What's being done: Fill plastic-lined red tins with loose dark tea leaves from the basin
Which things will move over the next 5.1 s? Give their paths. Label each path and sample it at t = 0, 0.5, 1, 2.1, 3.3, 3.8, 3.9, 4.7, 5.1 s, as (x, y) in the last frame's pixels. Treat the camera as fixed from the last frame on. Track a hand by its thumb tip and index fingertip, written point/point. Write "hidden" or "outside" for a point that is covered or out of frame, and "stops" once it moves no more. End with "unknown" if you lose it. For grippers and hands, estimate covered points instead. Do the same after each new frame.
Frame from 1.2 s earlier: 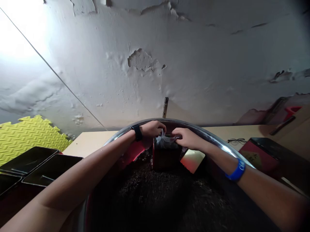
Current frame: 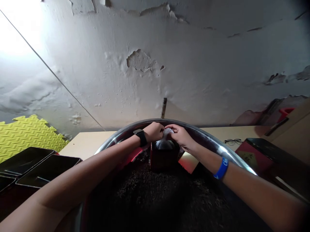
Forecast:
black tin lid with gold inside: (189, 162) (189, 162) (189, 162) (189, 162) (194, 165) (185, 136) (184, 130) (164, 130) (167, 141)
clear plastic liner bag: (165, 139) (164, 141) (166, 142) (171, 144) (172, 144) (171, 144) (171, 144) (165, 142) hidden
left hand: (162, 133)/(163, 137) (162, 137)/(166, 138) (165, 134)/(167, 133) (164, 142)/(170, 144) (169, 145)/(171, 146) (166, 144)/(170, 146) (164, 144)/(170, 146) (157, 125)/(158, 127) (160, 139)/(159, 138)
right hand: (168, 134)/(166, 129) (166, 137)/(167, 136) (171, 133)/(167, 131) (185, 147)/(186, 144) (187, 154)/(184, 154) (187, 128)/(187, 130) (187, 125)/(186, 125) (179, 135)/(167, 129) (175, 155)/(165, 136)

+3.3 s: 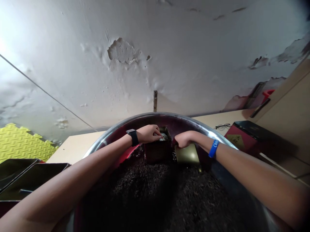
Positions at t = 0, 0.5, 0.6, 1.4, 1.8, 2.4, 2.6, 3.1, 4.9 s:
black tin lid with gold inside: (187, 153) (176, 127) (175, 121) (155, 123) (159, 134) (156, 134) (155, 133) (154, 134) hidden
clear plastic liner bag: (163, 137) (163, 137) (163, 136) (156, 135) hidden hidden hidden hidden hidden
left hand: (161, 138)/(163, 138) (158, 137)/(163, 139) (156, 137)/(163, 139) (147, 119)/(149, 121) (151, 132)/(151, 132) (151, 130)/(149, 132) (150, 130)/(149, 133) (149, 127)/(148, 132) (238, 161)/(237, 158)
right hand: (180, 144)/(177, 144) (178, 119)/(178, 120) (177, 115)/(177, 116) (169, 126)/(157, 122) (168, 146)/(157, 129) (166, 151)/(155, 125) (158, 136)/(154, 116) (159, 150)/(152, 127) unknown

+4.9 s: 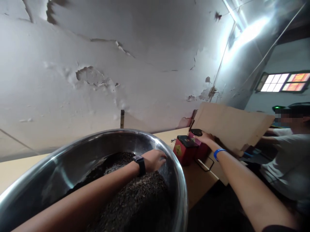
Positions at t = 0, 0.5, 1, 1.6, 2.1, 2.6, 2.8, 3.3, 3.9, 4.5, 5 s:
red tea tin: outside outside outside outside outside (109, 157) (112, 162) (113, 164) (113, 165) (116, 163) (116, 166)
black tin lid with gold inside: outside outside outside outside outside (112, 138) (115, 144) (115, 148) (114, 151) (130, 125) (139, 159)
left hand: (168, 160)/(169, 159) (165, 162)/(168, 159) (19, 191)/(40, 178) outside outside (106, 151)/(105, 150) (112, 152)/(110, 153) (105, 151)/(114, 146) (107, 153)/(116, 146) (107, 155)/(115, 148) (109, 153)/(112, 153)

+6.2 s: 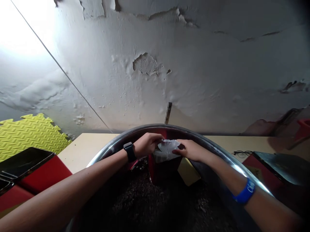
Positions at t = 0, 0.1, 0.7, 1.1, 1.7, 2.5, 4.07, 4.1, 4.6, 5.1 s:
red tea tin: (164, 169) (164, 170) (164, 170) (164, 170) (164, 170) (164, 161) (162, 163) stops
clear plastic liner bag: (166, 150) (166, 151) (165, 149) (167, 149) (164, 151) (167, 144) (165, 146) (166, 146) (163, 148) (163, 147)
left hand: (159, 142)/(164, 144) (156, 142)/(162, 145) (153, 146)/(157, 151) (157, 150)/(155, 153) (154, 149)/(151, 146) (158, 153)/(157, 137) (150, 143)/(150, 144) (150, 142)/(151, 144) (148, 155)/(150, 152) (149, 149)/(150, 144)
right hand: (174, 151)/(173, 148) (173, 152)/(175, 151) (173, 143)/(172, 144) (175, 141)/(174, 144) (172, 142)/(175, 147) (180, 150)/(180, 151) (178, 171)/(179, 169) (178, 168)/(180, 168) (175, 151)/(175, 154) (179, 142)/(175, 139)

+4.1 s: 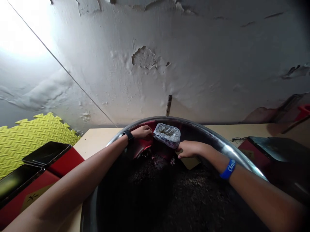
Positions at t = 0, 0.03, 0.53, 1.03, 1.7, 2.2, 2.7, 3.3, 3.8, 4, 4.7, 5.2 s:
red tea tin: (165, 149) (165, 149) (164, 151) (165, 150) (171, 161) (170, 161) (166, 157) (167, 158) (168, 156) (168, 156) (171, 164) (170, 164)
clear plastic liner bag: (167, 135) (167, 135) (165, 137) (165, 136) (174, 144) (173, 141) (167, 144) (168, 144) (169, 144) (170, 143) (172, 157) (171, 156)
left hand: (153, 133)/(154, 134) (153, 133)/(154, 134) (152, 143)/(153, 141) (152, 139)/(154, 134) (163, 144)/(171, 143) (162, 140)/(168, 139) (157, 136)/(163, 136) (158, 136)/(164, 137) (158, 137)/(164, 139) (159, 138)/(165, 140) (165, 144)/(170, 145) (163, 142)/(169, 143)
right hand: (179, 156)/(180, 154) (179, 153)/(181, 153) (176, 139)/(176, 142) (179, 131)/(176, 129) (167, 156)/(165, 157) (164, 144)/(163, 145) (167, 191)/(160, 174) (179, 220)/(171, 200) (158, 188)/(153, 178) (160, 178)/(155, 169) (166, 156)/(164, 151) (166, 154)/(164, 148)

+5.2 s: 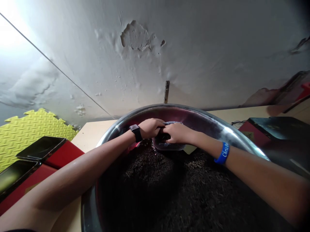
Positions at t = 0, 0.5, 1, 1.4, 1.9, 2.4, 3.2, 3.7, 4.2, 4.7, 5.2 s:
left hand: (161, 129)/(168, 129) (159, 129)/(166, 130) (163, 123)/(166, 124) (165, 127)/(168, 126) (164, 123)/(166, 123) (163, 123)/(166, 122) (163, 124)/(165, 122) (163, 123)/(164, 121) (164, 121)/(166, 121) stops
right hand: (164, 141)/(162, 135) (163, 141)/(160, 135) (162, 135)/(163, 130) (163, 134)/(165, 130) (164, 135)/(164, 131) (166, 131)/(165, 130) (168, 124)/(166, 125) (166, 127)/(165, 128) (169, 123)/(168, 126) (168, 122)/(166, 125) (166, 121)/(165, 122)

